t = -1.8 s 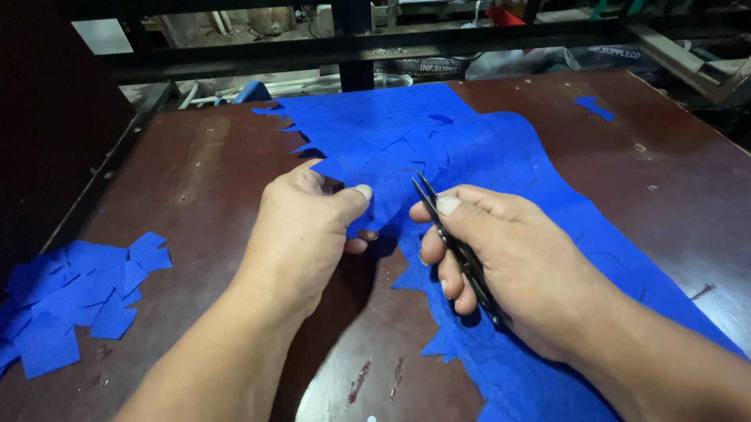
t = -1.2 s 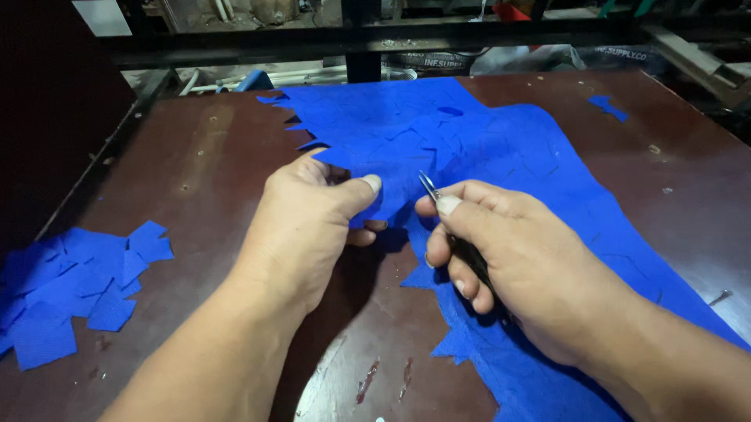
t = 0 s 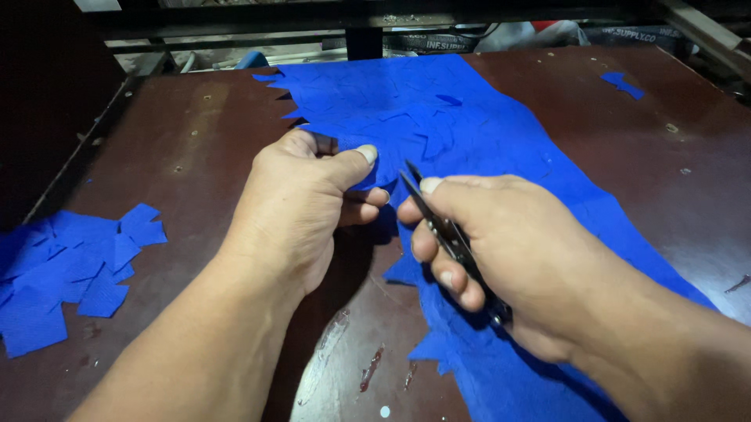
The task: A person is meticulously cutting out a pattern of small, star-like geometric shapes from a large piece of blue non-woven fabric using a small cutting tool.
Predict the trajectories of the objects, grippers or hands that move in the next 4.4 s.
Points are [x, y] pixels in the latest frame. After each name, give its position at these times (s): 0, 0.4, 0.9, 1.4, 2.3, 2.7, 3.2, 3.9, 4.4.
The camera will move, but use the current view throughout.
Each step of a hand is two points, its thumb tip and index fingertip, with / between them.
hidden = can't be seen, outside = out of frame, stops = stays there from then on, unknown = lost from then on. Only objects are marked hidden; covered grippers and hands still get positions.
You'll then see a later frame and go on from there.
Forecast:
black thread snips: [452, 240] [450, 238] [450, 242] [434, 234] [429, 230] [430, 231] [426, 223] [421, 213] [419, 209]
large blue fabric sheet: [499, 158] [507, 156] [508, 156] [499, 153] [502, 154] [502, 153] [499, 149] [495, 144] [493, 141]
right hand: [426, 183]/[401, 218] [425, 186]/[401, 221] [424, 188]/[400, 227] [410, 185]/[390, 208] [411, 188]/[391, 206] [410, 190]/[394, 205] [404, 173]/[401, 203] [400, 165]/[403, 198] [398, 163]/[403, 190]

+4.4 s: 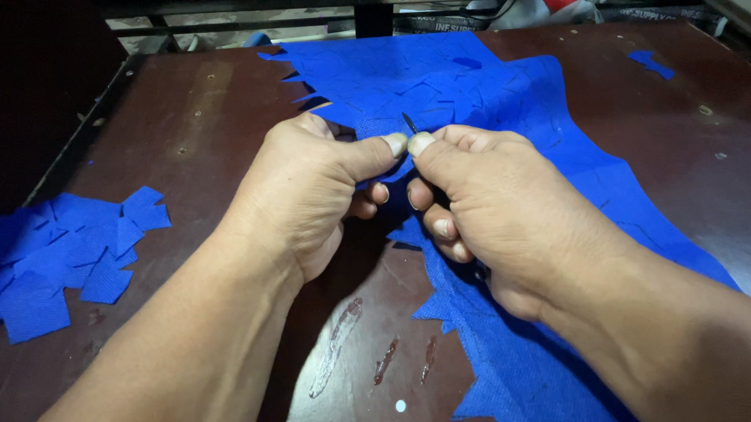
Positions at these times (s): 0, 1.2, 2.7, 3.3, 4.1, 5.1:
black thread snips: [438, 193] [451, 199] [489, 141] [485, 137] [484, 126] [470, 126]
large blue fabric sheet: [521, 120] [492, 114] [489, 208] [488, 209] [484, 209] [481, 209]
left hand: [402, 136]/[369, 142] [384, 125]/[386, 141] [391, 133]/[385, 131] [389, 143]/[384, 145] [397, 159]/[400, 145] [395, 164]/[396, 144]
right hand: [416, 144]/[421, 173] [418, 137]/[402, 177] [439, 122]/[435, 164] [433, 113]/[432, 159] [431, 116]/[435, 158] [423, 123]/[424, 156]

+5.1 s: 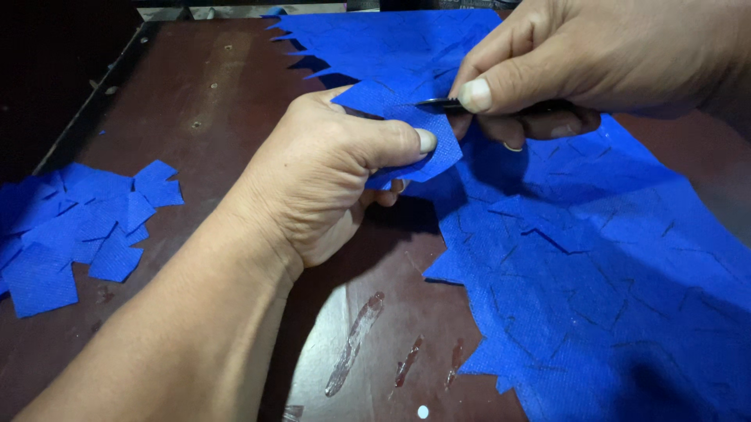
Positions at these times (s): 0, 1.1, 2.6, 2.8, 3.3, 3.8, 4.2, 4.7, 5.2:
black thread snips: [516, 109] [507, 109] [508, 110] [512, 101] [514, 110] [514, 110] [501, 118] [509, 117] [500, 116]
large blue fabric sheet: [528, 202] [533, 203] [532, 205] [536, 203] [535, 206] [534, 204] [535, 205] [543, 206] [545, 206]
small blue fabric cutout: [420, 131] [419, 130] [423, 138] [424, 132] [421, 138] [425, 143] [427, 151] [421, 129] [419, 126]
left hand: [434, 147]/[436, 124] [436, 125]/[406, 122] [433, 134]/[415, 113] [439, 114]/[425, 97] [434, 124]/[420, 100] [438, 127]/[429, 114] [440, 138]/[430, 118] [423, 108]/[395, 105] [419, 103]/[393, 108]
right hand: [464, 103]/[460, 140] [451, 98]/[496, 143] [449, 106]/[475, 136] [467, 90]/[466, 126] [454, 91]/[495, 152] [450, 90]/[490, 153] [435, 100]/[467, 146] [447, 88]/[488, 133] [448, 79]/[473, 130]

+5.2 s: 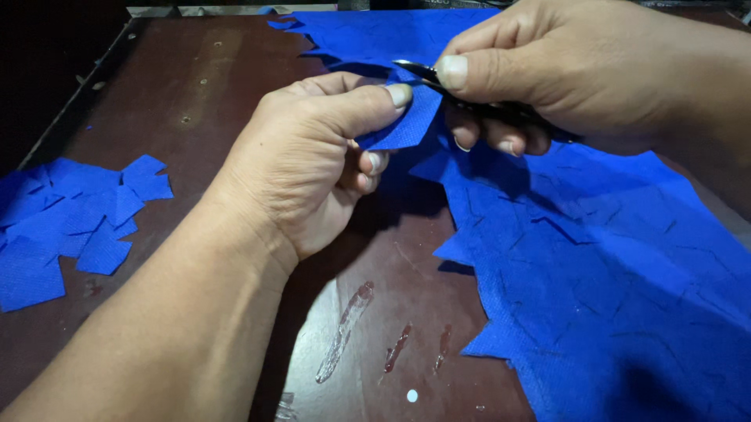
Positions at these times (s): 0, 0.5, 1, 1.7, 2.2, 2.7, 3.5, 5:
black thread snips: [487, 108] [477, 109] [488, 102] [508, 90] [513, 134] [493, 111] [514, 131] [480, 168]
large blue fabric sheet: [530, 193] [524, 193] [526, 194] [489, 251] stops
small blue fabric cutout: [408, 117] [406, 120] [408, 118] [419, 113] [415, 99] [448, 149] [391, 77] [375, 72]
left hand: [408, 95]/[383, 99] [409, 109]/[382, 113] [403, 102]/[380, 105] [409, 101]/[404, 89] [411, 119]/[396, 56] [427, 165]/[441, 128] [409, 89]/[392, 100] [395, 77]/[380, 91]
right hand: [436, 72]/[461, 122] [423, 84]/[446, 125] [440, 67]/[469, 123] [454, 60]/[456, 104] [489, 74]/[458, 106] [454, 146]/[448, 110] [506, 66]/[475, 82] [460, 110]/[436, 146]

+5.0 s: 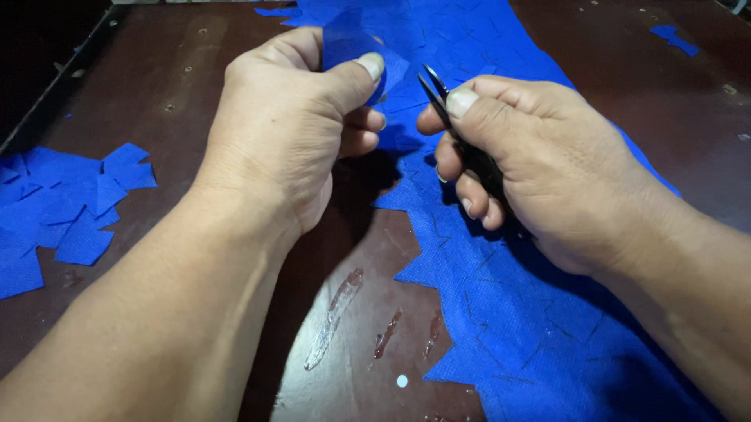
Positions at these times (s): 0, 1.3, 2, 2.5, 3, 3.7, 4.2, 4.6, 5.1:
black thread snips: [468, 150] [483, 153] [475, 158] [475, 160] [476, 158] [482, 156] [478, 149] [465, 157] [465, 159]
small blue fabric cutout: [361, 53] [383, 51] [395, 60] [408, 64] [407, 61] [407, 61] [391, 60] [389, 81] [394, 79]
left hand: [381, 58]/[367, 72] [411, 78]/[363, 93] [385, 52]/[367, 79] [397, 56]/[379, 84] [387, 50]/[374, 83] [412, 74]/[387, 83] [400, 75]/[363, 77] [379, 61]/[371, 79] [383, 57]/[373, 70]
right hand: [448, 91]/[424, 129] [463, 85]/[435, 123] [450, 94]/[423, 131] [450, 94]/[427, 132] [449, 92]/[431, 129] [454, 91]/[436, 121] [456, 91]/[435, 120] [441, 98]/[415, 138] [437, 105]/[412, 148]

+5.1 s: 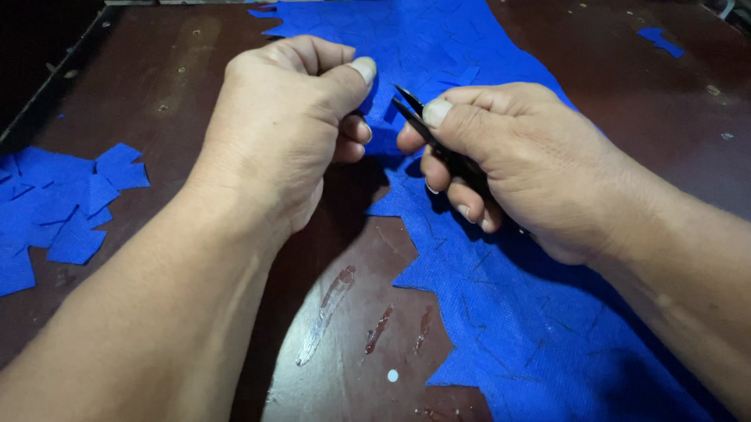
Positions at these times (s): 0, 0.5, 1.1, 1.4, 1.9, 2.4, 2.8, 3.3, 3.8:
small blue fabric cutout: [385, 80] [396, 77] [398, 77] [403, 75] [404, 65] [406, 70] [397, 68] [389, 69] [397, 73]
left hand: [374, 59]/[364, 72] [384, 66]/[377, 81] [386, 69]/[371, 72] [399, 83]/[375, 76] [396, 77]/[375, 77] [399, 77]/[378, 76] [392, 78]/[370, 62] [392, 87]/[362, 87] [402, 94]/[380, 80]
right hand: [426, 105]/[403, 148] [422, 110]/[409, 146] [420, 112]/[411, 143] [429, 102]/[441, 156] [436, 94]/[431, 138] [435, 100]/[447, 146] [434, 98]/[427, 130] [438, 95]/[412, 132] [437, 94]/[418, 131]

